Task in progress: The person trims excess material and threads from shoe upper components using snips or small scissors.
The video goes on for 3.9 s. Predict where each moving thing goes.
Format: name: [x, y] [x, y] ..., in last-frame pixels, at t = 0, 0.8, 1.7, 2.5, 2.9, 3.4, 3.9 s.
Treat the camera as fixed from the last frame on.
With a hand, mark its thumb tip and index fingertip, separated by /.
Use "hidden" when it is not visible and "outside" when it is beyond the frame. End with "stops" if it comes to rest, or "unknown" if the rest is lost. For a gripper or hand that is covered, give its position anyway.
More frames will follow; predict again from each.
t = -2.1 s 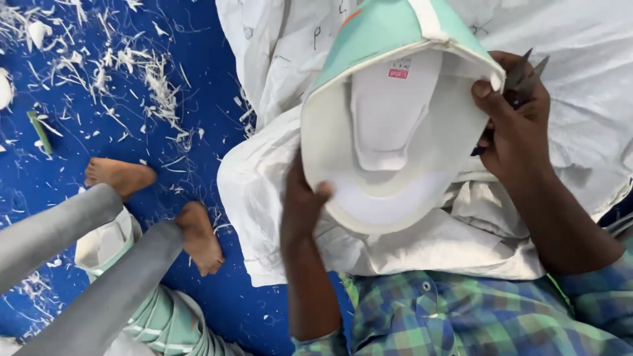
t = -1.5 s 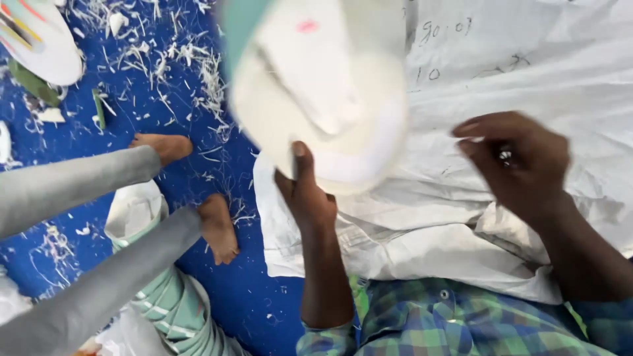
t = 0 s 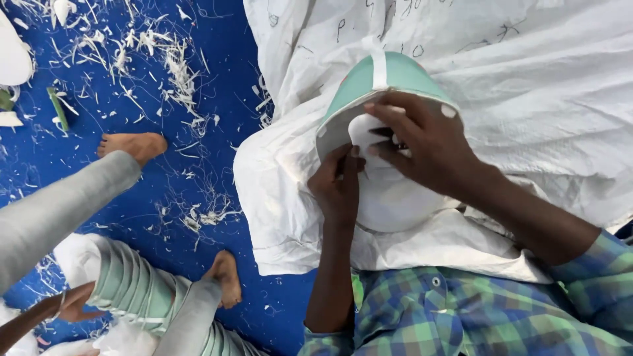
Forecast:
white and mint shoe upper: [388, 138] [392, 142] [395, 139] [370, 145] [371, 100] [369, 111] [366, 97]
small thread snips: [391, 136] [383, 151] hidden hidden [500, 117] [485, 125] [487, 110]
left hand: [355, 151]/[351, 146] [354, 155]/[353, 152] [355, 157]/[356, 152] [264, 182]/[302, 145] [304, 167]/[307, 138] [307, 140]/[327, 120] [339, 163]/[330, 133]
right hand: [373, 150]/[369, 113] [388, 163]/[369, 146] [389, 156]/[385, 142] [466, 120]/[469, 98] [475, 113]/[463, 93] [451, 131]/[434, 112] [471, 98]/[453, 73]

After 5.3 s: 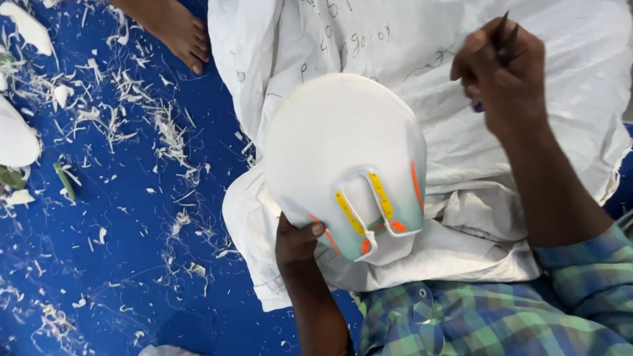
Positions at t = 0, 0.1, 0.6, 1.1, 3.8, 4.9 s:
white and mint shoe upper: [346, 166] [334, 158] [314, 124] [348, 134] hidden hidden
white and mint shoe upper: hidden hidden hidden hidden [432, 152] [378, 178]
small thread snips: [497, 54] [491, 56] [424, 133] [437, 100] [444, 239] [505, 104]
left hand: [324, 228]/[311, 192] [313, 218]/[301, 187] [256, 171]/[272, 143] [314, 181]/[329, 186] unknown
right hand: [467, 47]/[471, 61] [466, 44]/[469, 55] [400, 111]/[386, 96] [411, 111]/[388, 92] [393, 223]/[397, 192] [486, 117]/[483, 92]

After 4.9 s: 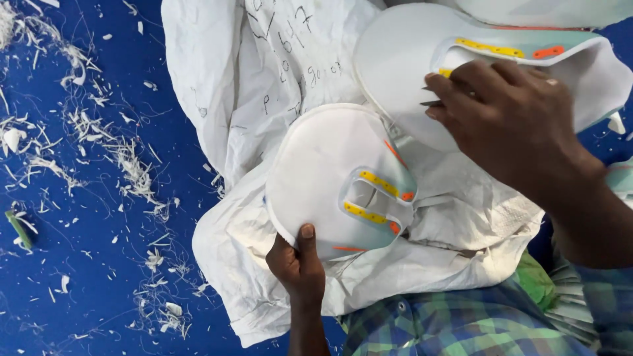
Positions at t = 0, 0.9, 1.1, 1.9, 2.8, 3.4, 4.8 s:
white and mint shoe upper: [338, 181] [280, 210] [313, 186] [336, 177] [329, 182] [332, 181] [299, 191]
small thread snips: [443, 98] [388, 120] [381, 144] [397, 151] [345, 170] [343, 168] [390, 157]
left hand: [306, 226]/[305, 218] [250, 245]/[243, 230] [266, 208]/[263, 194] [330, 191]/[327, 169] [321, 179]/[319, 178] [322, 180]/[309, 170] [237, 204]/[235, 193]
right hand: [427, 112]/[420, 87] [386, 135]/[370, 119] [355, 160]/[349, 128] [377, 166]/[378, 145] [349, 176]/[346, 165] [343, 177]/[342, 164] [367, 161]/[358, 158]

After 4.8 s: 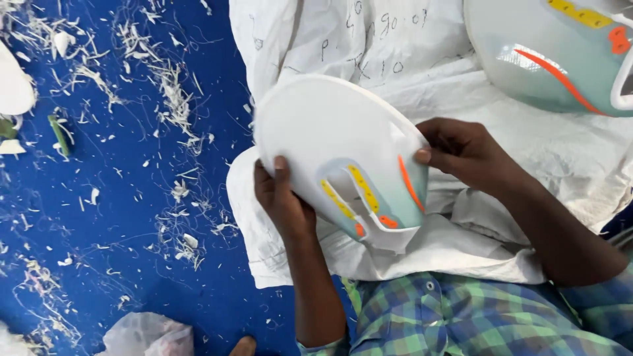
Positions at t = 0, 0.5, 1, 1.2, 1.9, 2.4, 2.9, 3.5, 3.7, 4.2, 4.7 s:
white and mint shoe upper: [344, 160] [346, 169] [353, 160] [365, 148] [380, 82] [349, 100] [343, 93] [329, 112] [330, 110] [327, 112] [327, 121]
small thread snips: [450, 146] hidden hidden hidden [452, 109] [460, 104] [410, 153] [383, 127] [369, 127] [367, 136] [402, 112]
left hand: [278, 158]/[276, 147] [263, 138]/[262, 131] [197, 161]/[203, 160] [166, 180]/[162, 174] [384, 179]/[363, 167] [368, 179]/[352, 177] [374, 160]/[361, 134] [345, 132]/[341, 135] [351, 137]/[345, 138] [349, 138]/[343, 141] [337, 142]/[333, 146]
right hand: [425, 145]/[413, 140] [416, 157]/[408, 153] [416, 156]/[411, 155] [425, 144]/[422, 148] [434, 86]/[425, 89] [420, 107]/[421, 105] [387, 160]/[381, 147] [389, 146]/[378, 101] [383, 142]/[365, 115] [376, 147]/[363, 124] [391, 132]/[388, 103]

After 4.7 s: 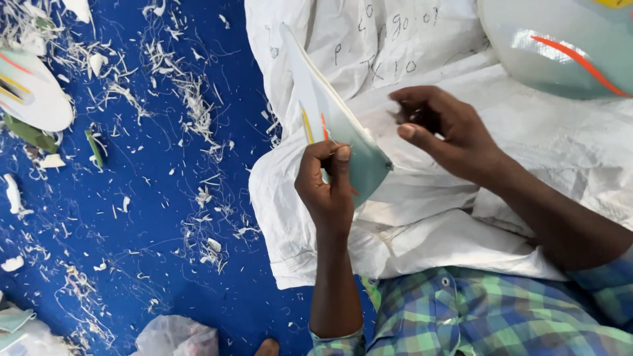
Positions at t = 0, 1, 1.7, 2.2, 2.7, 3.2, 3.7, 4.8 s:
white and mint shoe upper: [336, 129] [337, 128] [336, 129] [337, 130] [378, 82] [345, 113] [335, 116] [315, 119]
small thread snips: [410, 117] [396, 152] [392, 153] [424, 128] [456, 92] [451, 97] [450, 97] [449, 113]
left hand: [347, 148]/[343, 152] [339, 138]/[336, 142] [344, 138]/[341, 142] [340, 138]/[338, 143] [276, 181]/[246, 175] [384, 174]/[359, 158] [374, 171]/[349, 156] [319, 179]/[298, 157]
right hand: [401, 136]/[396, 108] [380, 163]/[377, 137] [379, 159]/[376, 138] [401, 136]/[397, 113] [427, 96]/[425, 96] [415, 97]/[408, 94] [411, 102]/[415, 96] [420, 118]/[415, 102]

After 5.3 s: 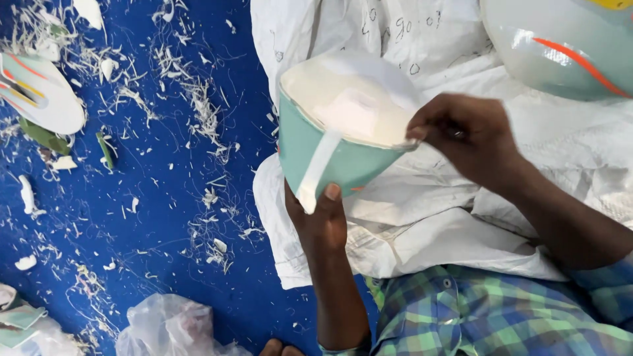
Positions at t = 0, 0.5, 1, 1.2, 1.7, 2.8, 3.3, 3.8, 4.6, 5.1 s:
white and mint shoe upper: [346, 124] [355, 128] [361, 128] [355, 129] [350, 132] [343, 145] [347, 139] [329, 153] [394, 134] [394, 137]
small thread snips: [453, 131] [439, 150] [432, 158] [438, 139] [447, 147] [417, 144] [451, 114] [464, 126] [491, 113] [455, 133]
left hand: [338, 195]/[305, 155] [322, 194]/[303, 162] [332, 196]/[309, 159] [325, 195]/[307, 162] [351, 200]/[314, 163] [348, 196]/[307, 166] [323, 192]/[299, 170] [290, 196]/[281, 171] [339, 174]/[346, 158] [407, 188]/[393, 172]
right hand: [413, 134]/[417, 125] [426, 172]/[401, 144] [405, 181]/[398, 160] [414, 163]/[409, 133] [414, 144]/[419, 133] [397, 156]/[396, 132] [423, 132]/[425, 93] [425, 135]/[421, 130] [461, 110]/[466, 95] [436, 153]/[439, 119]

